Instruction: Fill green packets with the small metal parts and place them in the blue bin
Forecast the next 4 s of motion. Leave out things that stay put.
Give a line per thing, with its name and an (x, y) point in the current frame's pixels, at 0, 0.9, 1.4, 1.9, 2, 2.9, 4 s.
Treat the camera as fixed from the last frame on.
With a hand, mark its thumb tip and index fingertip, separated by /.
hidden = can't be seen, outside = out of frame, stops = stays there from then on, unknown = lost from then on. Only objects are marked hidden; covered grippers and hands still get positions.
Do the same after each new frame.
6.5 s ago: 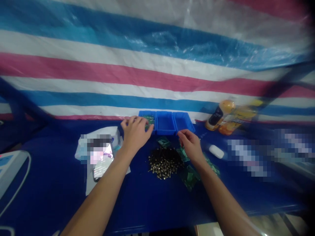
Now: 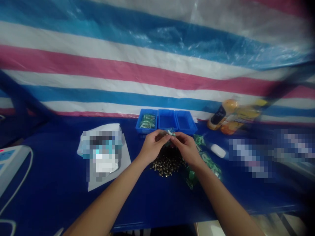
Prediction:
green packet: (169, 136) (168, 136) (169, 138) (172, 141) (171, 141) (171, 142) (172, 145)
left hand: (170, 136)/(169, 134) (169, 135)/(168, 135) (168, 134)/(166, 140) (171, 137)/(172, 144) (172, 138)/(172, 144) (172, 137)/(172, 143) (169, 139)/(172, 149)
right hand: (172, 138)/(170, 137) (172, 137)/(171, 140) (174, 136)/(174, 138) (176, 134)/(174, 145) (175, 135)/(175, 145) (175, 137)/(179, 147) (175, 138)/(176, 150)

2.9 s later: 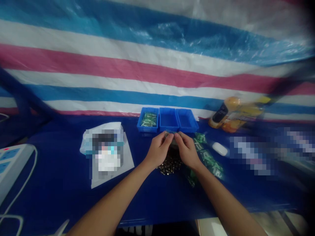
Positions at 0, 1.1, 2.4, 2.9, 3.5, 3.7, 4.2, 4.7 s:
left hand: (173, 135)/(174, 141) (171, 136)/(174, 146) (170, 135)/(171, 144) (174, 139)/(175, 146) (175, 139)/(176, 147) (174, 139)/(176, 147) (173, 139)/(175, 148) (173, 137)/(170, 145)
right hand: (176, 135)/(180, 144) (177, 136)/(178, 148) (177, 135)/(177, 145) (177, 137)/(177, 148) (178, 139)/(178, 149) (177, 139)/(178, 149) (179, 139)/(180, 151) (178, 137)/(177, 148)

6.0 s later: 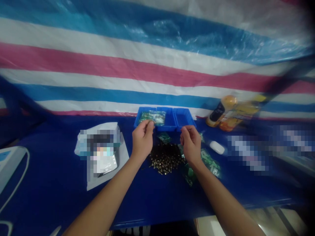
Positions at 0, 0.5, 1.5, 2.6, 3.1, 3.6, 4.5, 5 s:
green packet: (155, 118) (149, 118) stops
green packet: (164, 138) (164, 138) (164, 138) hidden hidden (166, 135) (170, 129) (168, 131)
left hand: (152, 123)/(155, 126) (148, 120)/(148, 126) (160, 127)/(155, 123) (158, 129)/(153, 121) (159, 129)/(155, 122) (156, 128)/(160, 123) (166, 132)/(166, 132) (168, 134)/(169, 134)
right hand: (184, 128)/(182, 133) (180, 130)/(179, 134) (159, 148)/(159, 144) (162, 146)/(162, 138) (163, 145)/(161, 138) (173, 140)/(164, 133) (175, 131)/(174, 125) (172, 133)/(170, 135)

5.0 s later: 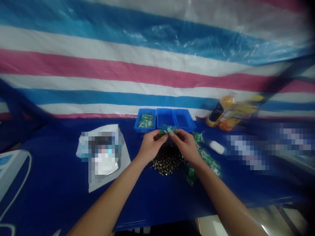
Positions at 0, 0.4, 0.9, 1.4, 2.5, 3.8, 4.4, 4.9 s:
green packet: (168, 132) (169, 133) (168, 134) (159, 128) (148, 115) (145, 120) stops
green packet: hidden hidden hidden hidden (186, 148) (171, 137) stops
left hand: (169, 135)/(169, 135) (168, 136)/(167, 132) (168, 143)/(168, 136) (163, 135)/(159, 128) (164, 129)/(163, 124) (173, 139)/(169, 128) (169, 135)/(169, 135) (169, 135)/(170, 136)
right hand: (171, 134)/(170, 136) (172, 134)/(170, 137) (170, 136)/(171, 141) (176, 131)/(174, 127) (183, 153)/(177, 139) (177, 133)/(179, 132) (171, 139)/(170, 140) (171, 137)/(172, 140)

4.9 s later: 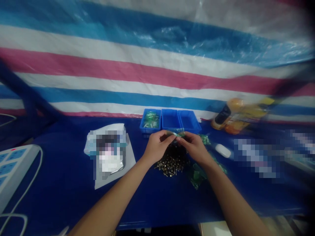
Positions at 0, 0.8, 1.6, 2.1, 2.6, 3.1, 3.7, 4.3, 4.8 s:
green packet: (177, 135) (176, 135) (176, 135) (167, 125) (153, 117) (156, 119) (156, 115) (153, 119) (153, 119)
green packet: (205, 140) (205, 140) (205, 140) (205, 140) (205, 140) (201, 136) (201, 138) (193, 134) (180, 135)
left hand: (175, 136)/(175, 137) (175, 136)/(175, 138) (174, 137)/(174, 139) (164, 126)/(163, 130) (151, 110)/(150, 111) (157, 116)/(151, 113) (158, 114)/(155, 114) (171, 139)/(183, 133) (181, 139)/(181, 134)
right hand: (177, 138)/(178, 141) (177, 138)/(178, 142) (177, 137)/(179, 142) (183, 132)/(180, 134) (183, 133)/(181, 135) (198, 140)/(197, 137) (198, 141)/(195, 136) (197, 133)/(194, 127) (189, 132)/(188, 126)

